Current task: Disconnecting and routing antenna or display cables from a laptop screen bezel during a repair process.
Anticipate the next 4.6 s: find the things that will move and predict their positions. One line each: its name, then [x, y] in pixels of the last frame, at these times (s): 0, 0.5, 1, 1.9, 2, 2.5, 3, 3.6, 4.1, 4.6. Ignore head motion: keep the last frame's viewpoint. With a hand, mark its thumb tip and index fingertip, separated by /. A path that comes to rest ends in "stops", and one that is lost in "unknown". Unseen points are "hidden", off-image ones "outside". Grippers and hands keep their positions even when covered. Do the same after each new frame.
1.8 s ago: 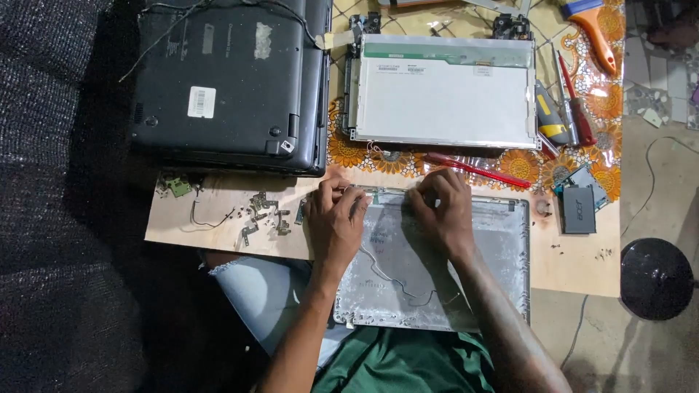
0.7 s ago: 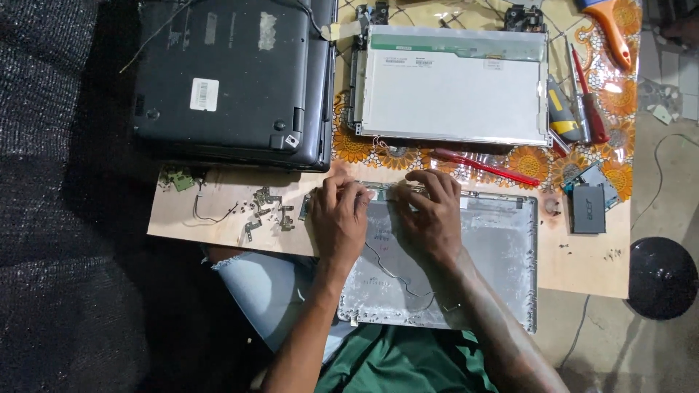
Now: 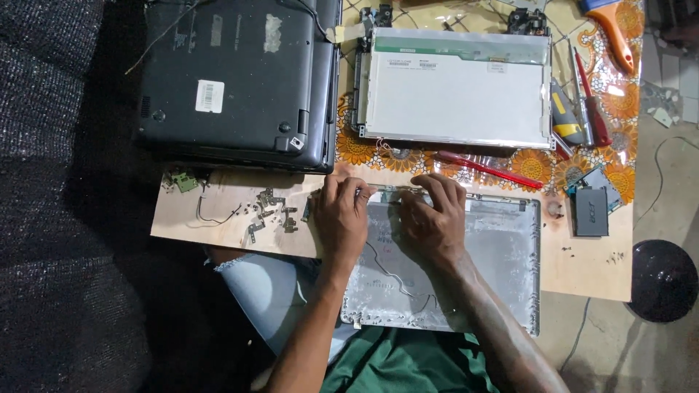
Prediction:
thin antenna wires: [386, 272] [385, 270] [377, 271] [375, 271] [374, 271] [372, 271] [370, 270] [368, 272] [364, 275] [362, 278]
left hand: [374, 185]/[365, 191] [372, 183]/[365, 187] [362, 189]/[365, 185] [361, 191]/[373, 190] [362, 191]/[373, 191] [361, 192]/[371, 190] [360, 190]/[370, 187] [358, 189]/[364, 185] [362, 187]/[362, 189] [364, 191]/[360, 187]
right hand: [401, 199]/[397, 194] [401, 199]/[395, 193] [401, 199]/[396, 196] [401, 200]/[396, 194] [400, 200]/[396, 192] [401, 199]/[395, 192] [396, 203]/[389, 189] [390, 210]/[383, 189] stops

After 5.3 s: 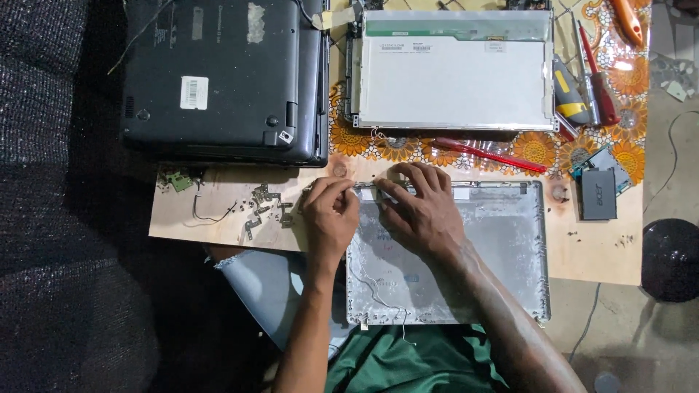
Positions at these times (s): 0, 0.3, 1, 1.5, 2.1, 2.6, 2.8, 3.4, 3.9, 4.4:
right hand: [385, 207]/[375, 184] [384, 207]/[376, 183] [384, 203]/[375, 179] [384, 204]/[376, 179] [383, 204]/[377, 181] [368, 185]/[372, 182] [366, 192]/[368, 185] [379, 187]/[378, 183] [418, 179]/[413, 165] [398, 188]/[400, 181]

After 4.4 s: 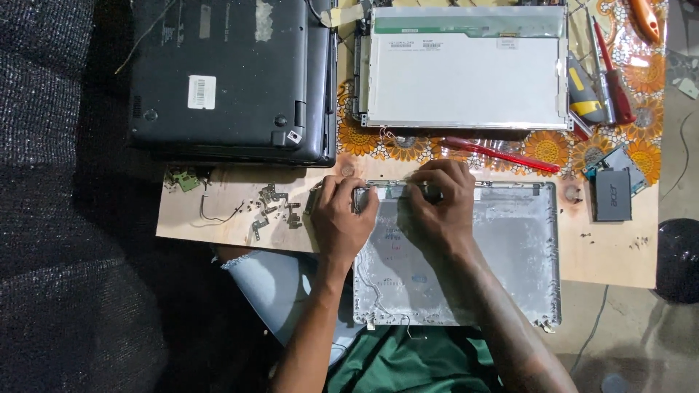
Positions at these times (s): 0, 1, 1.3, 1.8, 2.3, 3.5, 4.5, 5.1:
left hand: [370, 190]/[364, 188] [373, 197]/[366, 179] [374, 188]/[368, 181] [375, 188]/[369, 180] [375, 186]/[369, 180] [375, 187]/[367, 178] [348, 188]/[352, 173] [353, 186]/[357, 177]
right hand: [407, 189]/[409, 182] [399, 187]/[411, 180] [417, 184]/[420, 172] [430, 205]/[423, 194] [425, 208]/[428, 190] [439, 194]/[436, 188] [387, 203]/[378, 190] [387, 204]/[379, 188]

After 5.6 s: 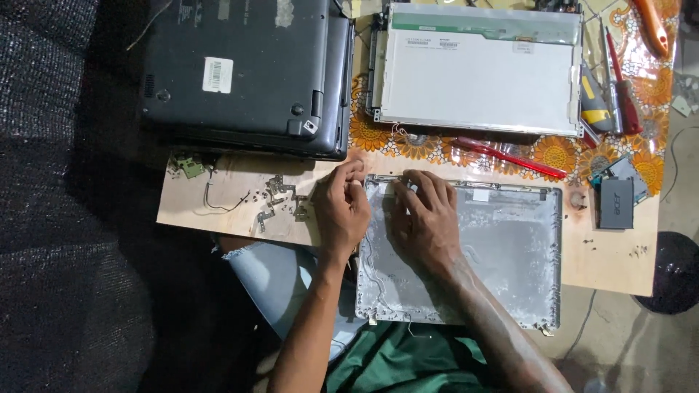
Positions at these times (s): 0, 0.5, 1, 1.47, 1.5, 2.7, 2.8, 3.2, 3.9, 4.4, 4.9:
left hand: [350, 182]/[361, 166] [358, 184]/[363, 167] [359, 186]/[364, 168] [367, 189]/[369, 190] [367, 189]/[369, 191] [369, 190]/[368, 183] [369, 192]/[369, 192] [369, 191]/[367, 196] [367, 184]/[370, 182] [367, 186]/[373, 177] [368, 183]/[368, 185]
right hand: [397, 201]/[389, 186] [380, 198]/[374, 192] stops

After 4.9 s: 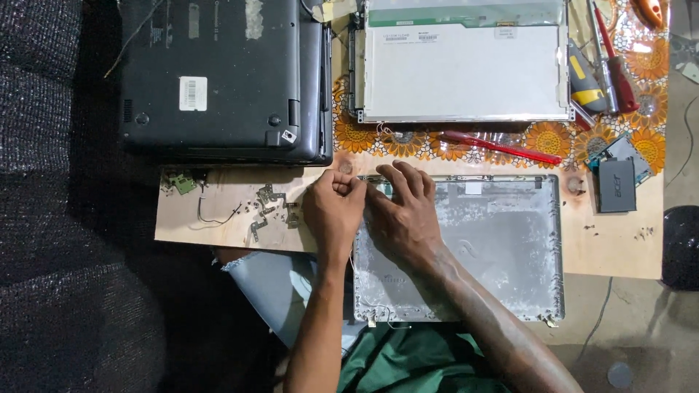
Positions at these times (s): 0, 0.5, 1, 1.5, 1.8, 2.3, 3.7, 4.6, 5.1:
left hand: [355, 185]/[356, 187] [350, 192]/[357, 185] [355, 198]/[359, 193] [348, 203]/[357, 198] [346, 204]/[352, 195] [348, 196]/[350, 186] [353, 205]/[358, 211] [337, 186]/[354, 183] [347, 190]/[357, 186]
right hand: [369, 202]/[363, 191] [369, 197]/[362, 187] [358, 198]/[359, 183] [360, 196]/[355, 177] [365, 195]/[354, 182] [362, 197]/[356, 188] [362, 202]/[356, 188] [369, 196]/[358, 187] [359, 224]/[361, 213]

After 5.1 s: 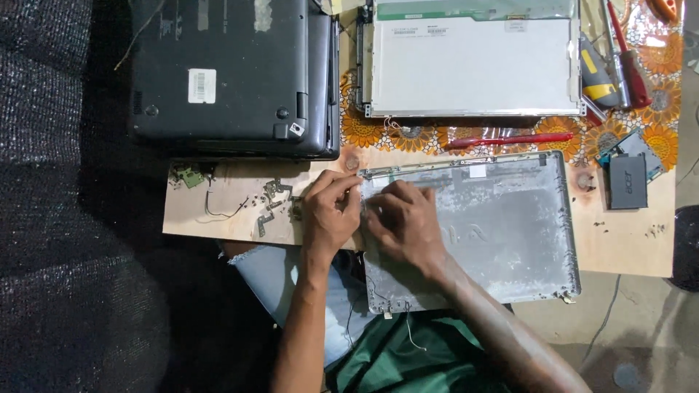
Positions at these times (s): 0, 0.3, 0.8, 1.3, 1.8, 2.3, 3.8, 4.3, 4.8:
grey laptop screen back cover: [467, 233] [467, 239] [467, 241] [464, 240] [463, 241] [463, 241] [460, 241] [454, 239] [453, 239]
left hand: [355, 185]/[365, 181] [358, 185]/[364, 179] [357, 186]/[364, 180] [360, 187]/[366, 180] [362, 191]/[365, 182] [360, 196]/[363, 187] [357, 199]/[362, 192] [355, 198]/[360, 193] [352, 197]/[361, 192]
right hand: [366, 219]/[369, 208] [359, 216]/[366, 206] [357, 222]/[371, 226] [363, 214]/[366, 202] [358, 220]/[371, 215] [353, 229]/[365, 228] [371, 217]/[374, 210] [363, 224]/[354, 227] [362, 228]/[353, 228]

